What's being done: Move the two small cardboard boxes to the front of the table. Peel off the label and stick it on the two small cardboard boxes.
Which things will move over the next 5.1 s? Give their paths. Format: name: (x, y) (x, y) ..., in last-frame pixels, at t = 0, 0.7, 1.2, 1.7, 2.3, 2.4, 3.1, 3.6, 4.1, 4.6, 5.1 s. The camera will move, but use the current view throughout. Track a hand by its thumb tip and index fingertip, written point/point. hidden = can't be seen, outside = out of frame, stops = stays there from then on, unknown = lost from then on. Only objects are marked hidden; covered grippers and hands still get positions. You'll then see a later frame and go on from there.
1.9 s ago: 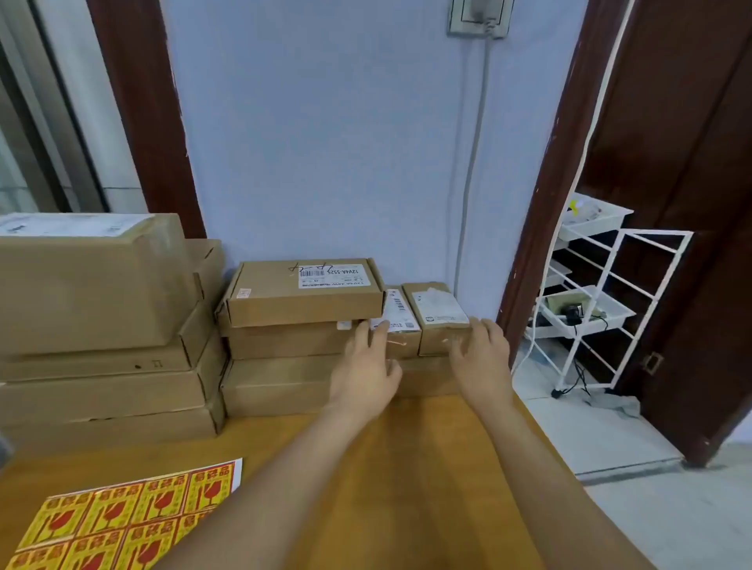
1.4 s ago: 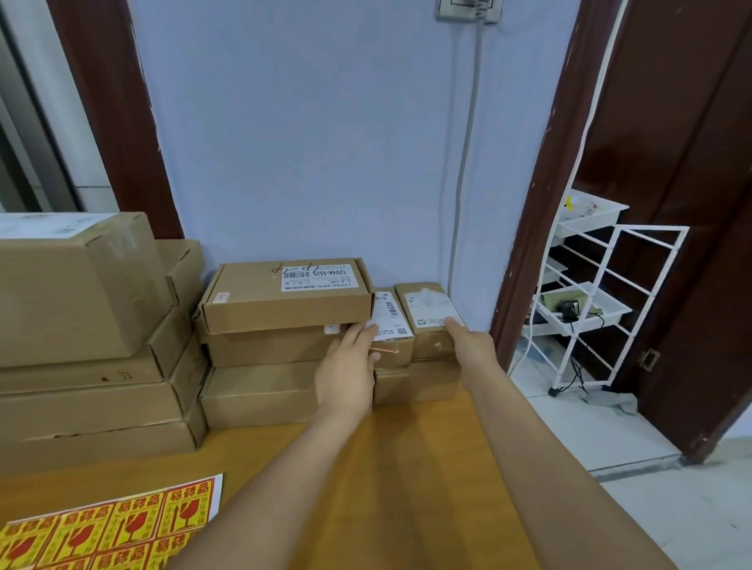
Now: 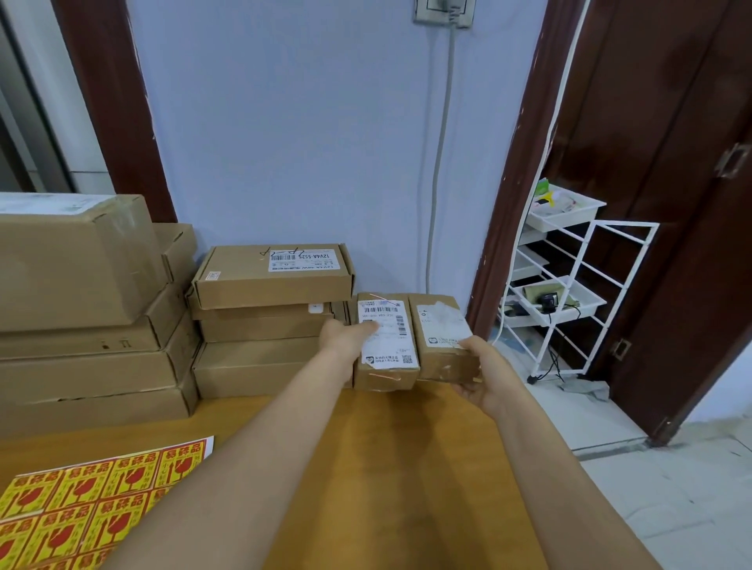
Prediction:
small cardboard box with barcode label: (385, 341) (364, 384) (231, 545) outside outside outside outside stops
small cardboard box with torn label: (444, 337) (454, 379) (399, 501) outside outside outside hidden hidden hidden hidden hidden
sheet of yellow and red fragile stickers: (88, 517) (88, 517) (88, 517) (88, 517) (88, 517) (88, 517) (88, 517) (88, 517) outside outside outside
left hand: (375, 324)/(358, 329) (350, 345)/(339, 353) (244, 447)/(235, 464) (221, 493)/(206, 523) (241, 539)/(227, 488) (241, 550)/(226, 491) (111, 553)/(89, 514) outside/(91, 549) outside outside outside/(38, 541)
right hand: (456, 342)/(458, 344) (478, 379)/(473, 380) (444, 472)/(446, 468) (421, 548)/(428, 534) (413, 554)/(405, 513) (409, 553)/(397, 531) outside outside outside outside outside/(250, 560)

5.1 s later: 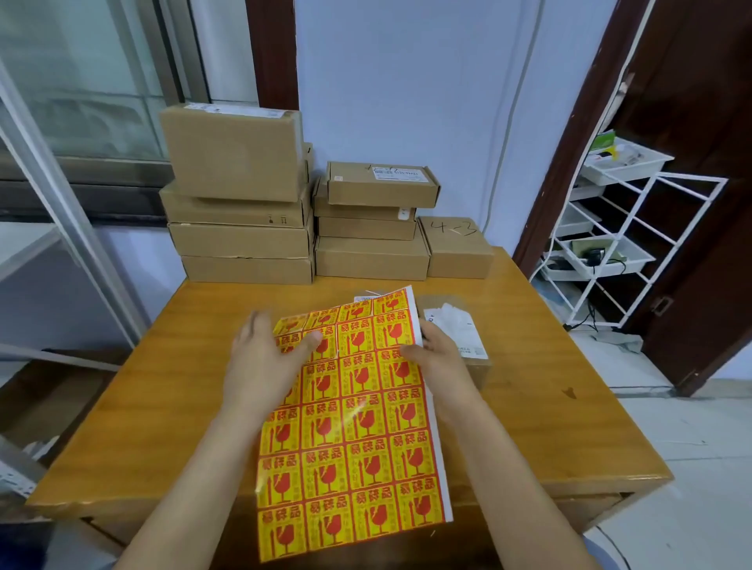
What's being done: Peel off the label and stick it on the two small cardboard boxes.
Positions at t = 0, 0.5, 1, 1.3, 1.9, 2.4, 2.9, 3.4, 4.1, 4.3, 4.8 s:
sheet of yellow and red fragile stickers: (349, 417) (384, 426) (381, 422) (379, 424) (333, 420) (253, 433) (267, 407) (263, 399) stops
yellow and red fragile sticker: (290, 324) (290, 324) (290, 324) (336, 301) (356, 274) (412, 280) (429, 306) (477, 305) (473, 317) stops
left hand: (321, 330)/(272, 306) (310, 330)/(305, 315) (331, 323)/(325, 298) (335, 324)/(331, 298) (297, 327)/(293, 303) (208, 333)/(199, 318) (218, 319)/(196, 304) (460, 341)/(455, 323) (470, 357)/(456, 329) (470, 357)/(453, 321) (472, 360)/(461, 322)
right hand: (399, 341)/(391, 326) (439, 350)/(432, 334) (356, 327)/(359, 306) (339, 321)/(342, 314) (377, 283)/(373, 289) (433, 290)/(426, 293) (442, 319)/(438, 315) (484, 323)/(479, 318) (476, 335)/(475, 334) (475, 339)/(472, 336) (476, 343)/(474, 340)

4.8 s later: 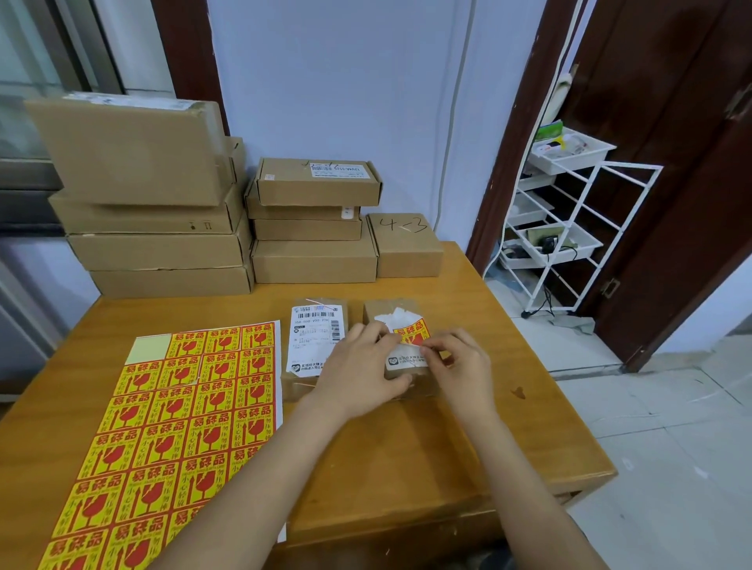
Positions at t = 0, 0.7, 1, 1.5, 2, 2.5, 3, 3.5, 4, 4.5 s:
small cardboard box with barcode label: (313, 344) (313, 344) (313, 344) (313, 344) (313, 344) (313, 344) (313, 344) (313, 344) (318, 368) (288, 380)
left hand: (415, 371)/(405, 329) (414, 370)/(421, 335) (415, 369)/(422, 340) (413, 371)/(415, 340) (422, 370)/(409, 315) (419, 369)/(409, 322) (419, 377)/(399, 325) (390, 364)/(353, 329) (348, 362)/(332, 336) (208, 356)/(147, 346)
right hand: (422, 351)/(420, 347) (430, 357)/(421, 353) (426, 341)/(412, 342) (431, 347)/(416, 327) (413, 328)/(413, 327) (433, 327)/(416, 328) (427, 330)/(417, 326) (433, 330)/(432, 323) (424, 324)/(417, 314) (305, 367)/(299, 358)

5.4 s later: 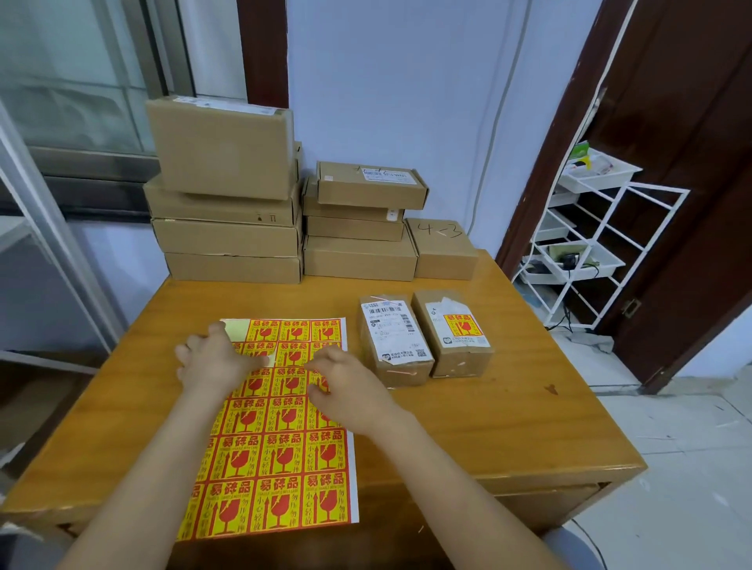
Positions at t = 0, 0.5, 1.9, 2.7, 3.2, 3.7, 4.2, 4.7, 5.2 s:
left hand: (271, 357)/(217, 327) (272, 356)/(265, 349) (226, 343)/(240, 333) (230, 356)/(241, 340) (231, 357)/(243, 339) (237, 352)/(255, 328) (237, 353)/(257, 321) (239, 352)/(246, 315) (235, 354)/(243, 328)
right hand: (307, 381)/(304, 358) (305, 395)/(300, 365) (272, 340)/(272, 338) (270, 337)/(267, 338) (275, 338)/(271, 341) (279, 344)/(270, 343) (276, 337)/(271, 327) stops

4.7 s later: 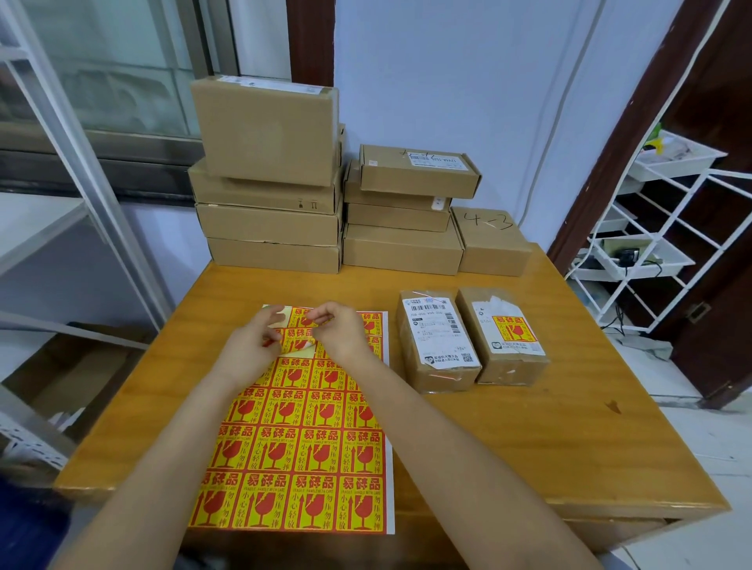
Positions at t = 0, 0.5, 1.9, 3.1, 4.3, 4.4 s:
yellow and red fragile sticker: (298, 340) (297, 341) (395, 297) (448, 328) (440, 329) (439, 330)
left hand: (277, 343)/(285, 305) (273, 345)/(282, 318) (385, 296)/(384, 284) (442, 316)/(436, 301) (428, 307)/(422, 316) (427, 309)/(420, 314)
right hand: (316, 331)/(308, 319) (317, 327)/(305, 322) (407, 292)/(408, 273) (468, 325)/(459, 307) (458, 326)/(452, 315) (459, 326)/(452, 316)

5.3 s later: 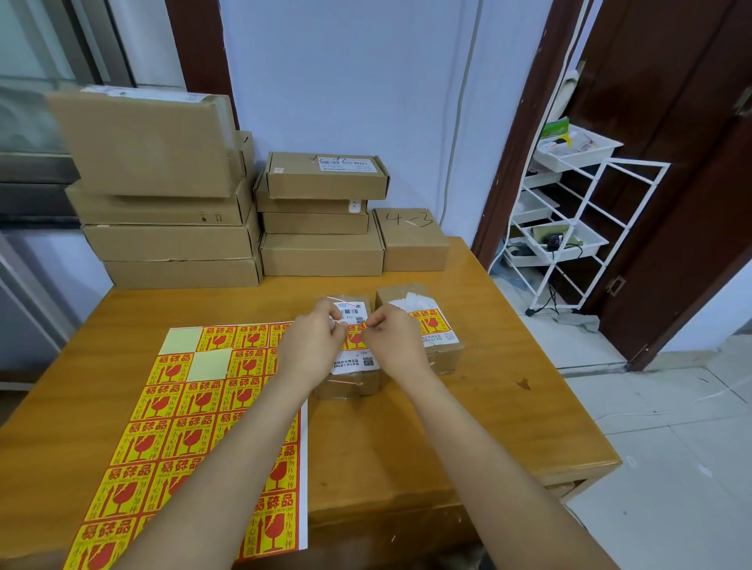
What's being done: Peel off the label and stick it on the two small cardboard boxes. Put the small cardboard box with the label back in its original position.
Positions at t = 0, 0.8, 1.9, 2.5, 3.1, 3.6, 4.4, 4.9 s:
small cardboard box with barcode label: (351, 348) (351, 348) (351, 348) (351, 348) (346, 347) (351, 348) (398, 327) (438, 320)
small cardboard box with torn label: (425, 328) (425, 328) (425, 328) (425, 328) (417, 331) (417, 334) (452, 321) (491, 313)
left hand: (340, 318)/(336, 314) (339, 320)/(334, 314) (348, 337)/(341, 319) (327, 331)/(332, 314) (334, 305)/(299, 299) (346, 314)/(341, 331) (390, 294)/(379, 307) (430, 289)/(417, 301)
right hand: (370, 330)/(366, 324) (364, 334)/(371, 319) (369, 342)/(365, 319) (377, 342)/(370, 318) (444, 306)/(461, 301) (431, 328)/(443, 343) (463, 316)/(480, 319) (504, 306)/(514, 311)

